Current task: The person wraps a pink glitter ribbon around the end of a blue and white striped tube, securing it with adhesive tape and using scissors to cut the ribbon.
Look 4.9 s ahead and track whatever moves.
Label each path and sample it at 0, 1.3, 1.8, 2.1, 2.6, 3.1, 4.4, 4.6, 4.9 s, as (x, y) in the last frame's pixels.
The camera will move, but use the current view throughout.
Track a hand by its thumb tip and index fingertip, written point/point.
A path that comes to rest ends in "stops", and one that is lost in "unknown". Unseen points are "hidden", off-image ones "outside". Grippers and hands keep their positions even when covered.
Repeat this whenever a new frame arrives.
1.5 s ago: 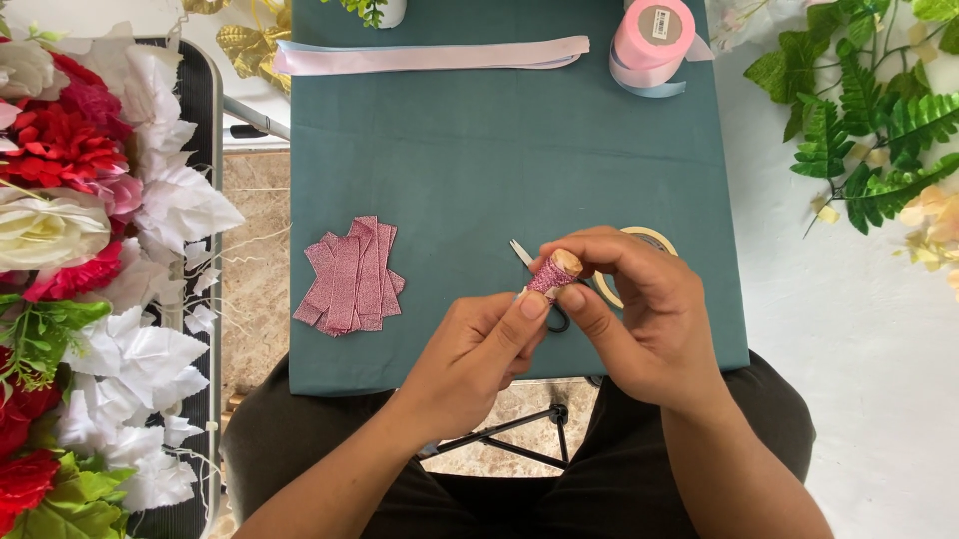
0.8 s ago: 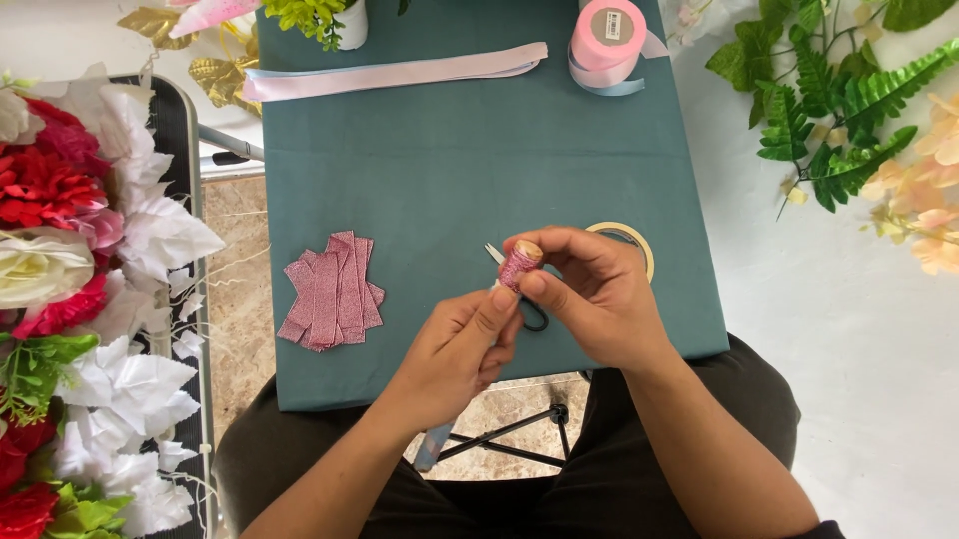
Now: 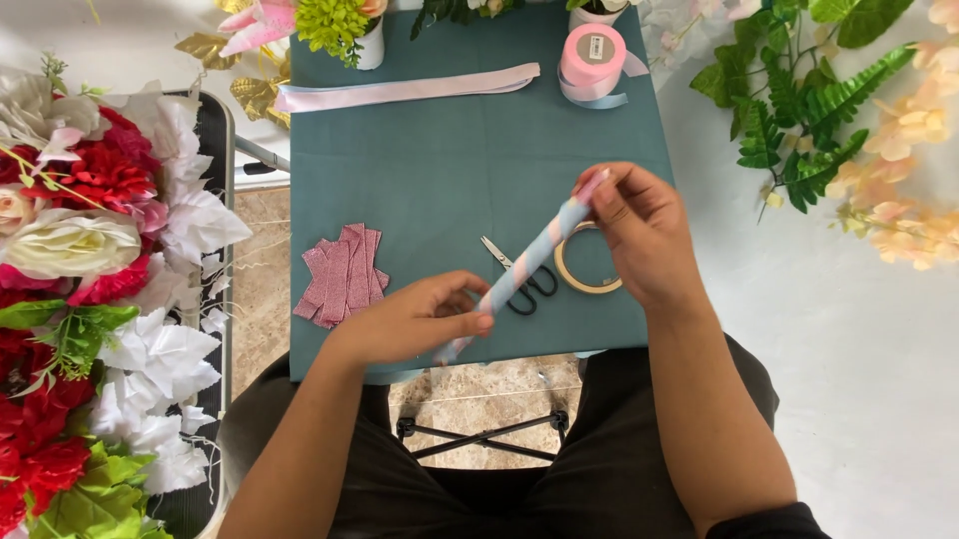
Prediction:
blue and pink striped tube: (523, 268) (448, 253) (423, 215) stops
roll of adhesive tape: (590, 258) (584, 239) (502, 254) (487, 269) (463, 247) (481, 271) (467, 275) (466, 272) (459, 271)
left hand: (487, 323)/(496, 302) (455, 313)/(439, 318) (496, 298)/(498, 289) (471, 276)/(491, 270) (417, 221)/(453, 239) (522, 341)/(483, 218) (507, 320)/(481, 227) (508, 317)/(480, 224) (502, 311)/(470, 220)
right hand: (599, 179)/(584, 180) (604, 212)/(604, 201) (528, 222)/(537, 209) (502, 268)/(502, 243) (498, 284)/(492, 275) (503, 290)/(490, 282) (506, 273)/(509, 281) (516, 263)/(506, 264) (502, 274)/(497, 268)

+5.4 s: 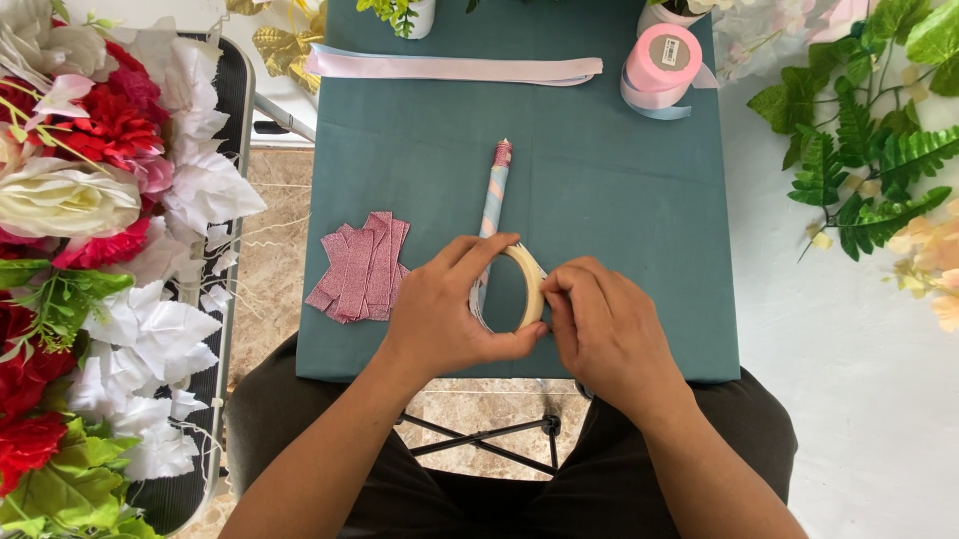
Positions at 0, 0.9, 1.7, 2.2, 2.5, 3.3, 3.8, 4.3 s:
roll of adhesive tape: (508, 290) (513, 296) (520, 317) (529, 315) (532, 318) (530, 326) (516, 320) (511, 318)
black-handled scissors: (558, 301) (558, 301) (558, 301) (558, 301) (558, 301) (559, 281) (574, 272) (592, 315)
left hand: (542, 334)/(518, 240) (547, 337)/(524, 249) (554, 329)/(546, 265) (565, 352)/(544, 277) (569, 349)/(550, 300) (560, 346)/(552, 293) (544, 343)/(534, 276) (538, 351)/(535, 278)
right hand: (553, 288)/(551, 291) (546, 291)/(546, 291) (555, 285)/(549, 296) (556, 283)/(550, 294) (561, 277)/(554, 293) (564, 310)/(562, 288) (590, 304)/(607, 262) (608, 371)/(595, 307)

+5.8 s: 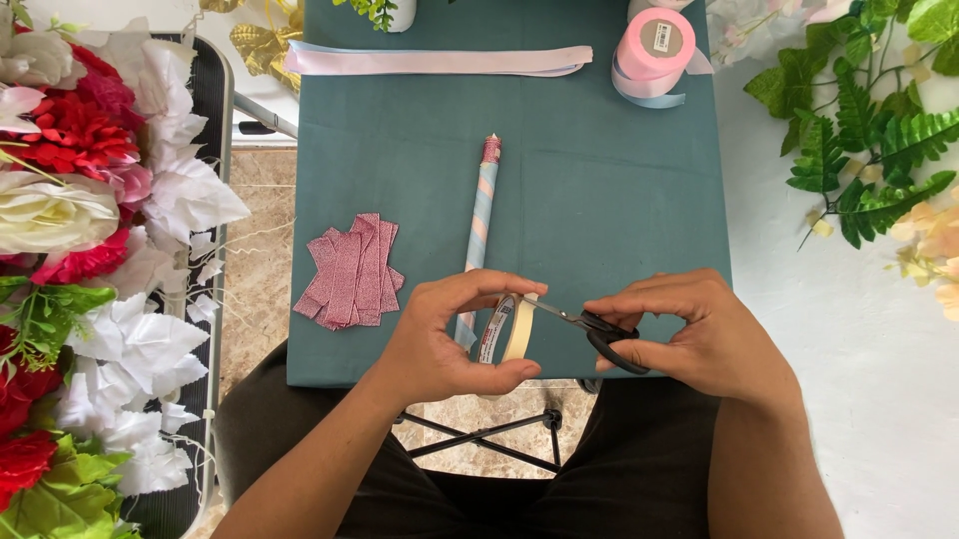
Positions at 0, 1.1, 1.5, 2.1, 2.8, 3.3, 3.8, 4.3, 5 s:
roll of adhesive tape: (508, 329) (547, 288) stops
black-handled scissors: (590, 325) (621, 263) (576, 282) (570, 299) (621, 237) stops
small piece of tape: hidden (565, 241) (519, 272) (496, 260) (526, 276) (533, 277) (536, 281) (542, 271) (541, 273)
left hand: (537, 368)/(538, 292) (536, 246)/(548, 239) (519, 272)/(519, 271) (492, 256)/(494, 257) (516, 287)/(526, 277) (524, 301)/(531, 282) (526, 305)/(533, 284) (342, 230)/(340, 219) (340, 239)/(343, 238)
right hand: (603, 346)/(582, 310) (633, 277)/(637, 242) (596, 290)/(586, 263) (580, 323)/(567, 287) (561, 274)/(558, 253) (550, 286)/(541, 282) (542, 285)/(541, 294) (547, 279)/(549, 284) (548, 283)/(547, 283)

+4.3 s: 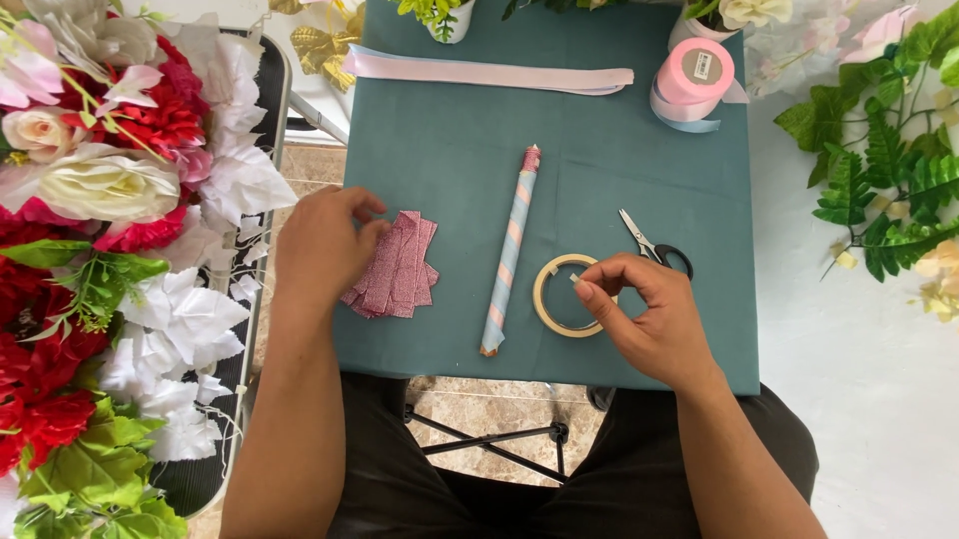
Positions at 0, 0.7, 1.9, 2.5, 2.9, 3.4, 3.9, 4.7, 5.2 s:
blue and pink striped tube: (509, 250) (509, 250) (509, 250) (509, 250) (515, 253) (551, 229) (525, 344) (530, 329) (558, 302)
pink glitter ribbon strip: (400, 255) (400, 238) (392, 214) (549, 291) (583, 307) (634, 289) (638, 296) (590, 314) (588, 318)
small piece of tape: (574, 279) (573, 280) (563, 279) (563, 247) (592, 238) (670, 210) (671, 217) (595, 250) (593, 253)
left hand: (381, 226)/(380, 216) (379, 234)/(382, 233) (366, 206)/(365, 206) (533, 294)/(528, 285) (487, 309)/(522, 306) (538, 228)/(567, 224) (544, 248)/(578, 241) (579, 318)/(580, 317) (567, 308)/(574, 328)
right hand: (579, 286)/(580, 291) (579, 290)/(578, 290) (571, 295)/(570, 288) (548, 300)/(568, 250) (573, 295)/(595, 244) (638, 262)/(671, 217) (643, 272)/(676, 224) (581, 314)/(598, 252) (582, 315)/(598, 255)

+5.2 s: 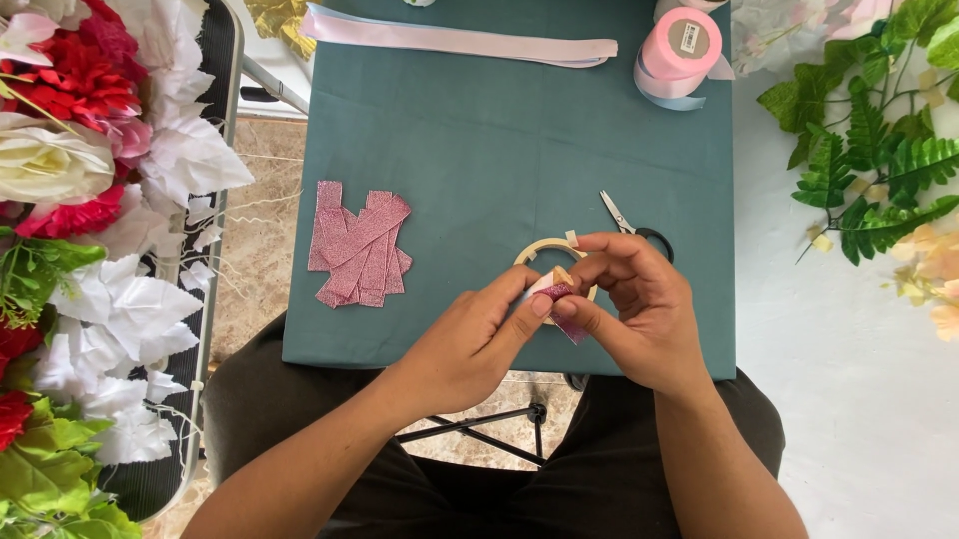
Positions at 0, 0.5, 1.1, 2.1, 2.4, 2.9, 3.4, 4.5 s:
blue and pink striped tube: (533, 292) (534, 307) (516, 330) (526, 316) (531, 312) (453, 350) (448, 350) (428, 335)
pink glitter ribbon strip: (565, 307) (574, 311) (576, 316) (573, 311) (573, 312) (568, 313) (565, 309) (539, 285)
small piece of tape: (571, 238) (575, 249) (576, 259) (559, 278) (557, 278) (554, 281) (549, 277) (541, 279)
left hand: (543, 298)/(551, 318) (550, 317)/(558, 314) (556, 336)/(559, 315) (539, 321)/(551, 325) (540, 322)/(551, 314) (539, 325)/(542, 311) (543, 316)/(537, 300) (526, 293)/(513, 272)
right hand: (559, 304)/(576, 240) (565, 311)/(576, 250) (570, 316)/(580, 261) (563, 321)/(565, 283) (563, 320)/(562, 282) (561, 319)/(562, 286) (558, 314)/(558, 281) (548, 284)/(546, 292)

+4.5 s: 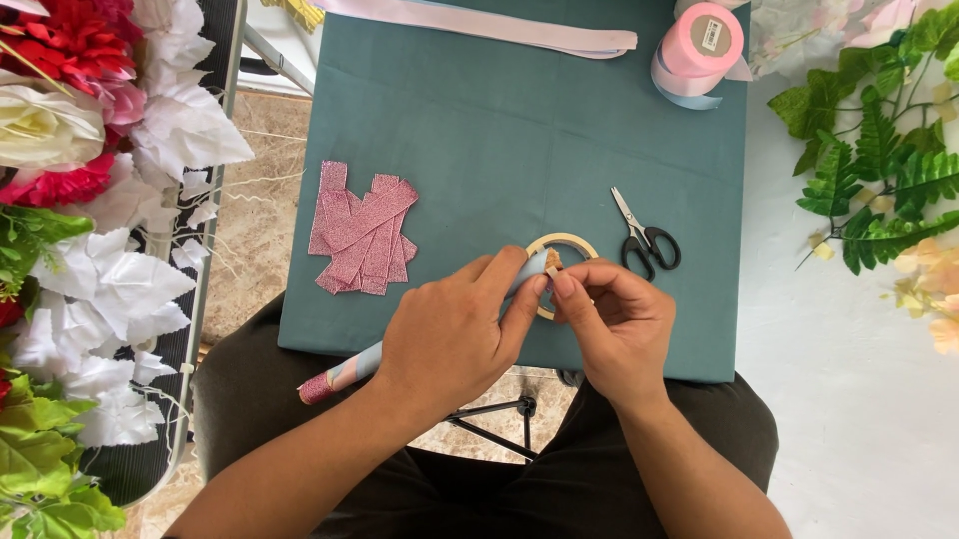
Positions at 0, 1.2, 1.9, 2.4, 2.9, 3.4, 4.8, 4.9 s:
blue and pink striped tube: (435, 325) (426, 327) (384, 344) (376, 348) (373, 349) (379, 349) (393, 341) (391, 339)
pink glitter ribbon strip: (551, 279) (546, 282) (543, 327) (535, 335) (530, 340) (534, 344) (535, 330) (534, 328)
small piece of tape: (551, 273) (560, 270) hidden hidden hidden hidden hidden (546, 303)
left hand: (539, 286)/(523, 264) (533, 281)/(515, 270) (522, 330)/(508, 326) (513, 331)/(502, 327) (515, 334)/(501, 329) (515, 338)/(505, 334) (523, 319)/(508, 312) (517, 316)/(503, 309)
right hand: (559, 277)/(555, 285) (563, 272)/(558, 280) (557, 306)/(563, 325) (541, 321)/(549, 333) (541, 329)/(547, 334) (548, 332)/(546, 333) (536, 304)/(517, 298) (553, 297)/(527, 291)

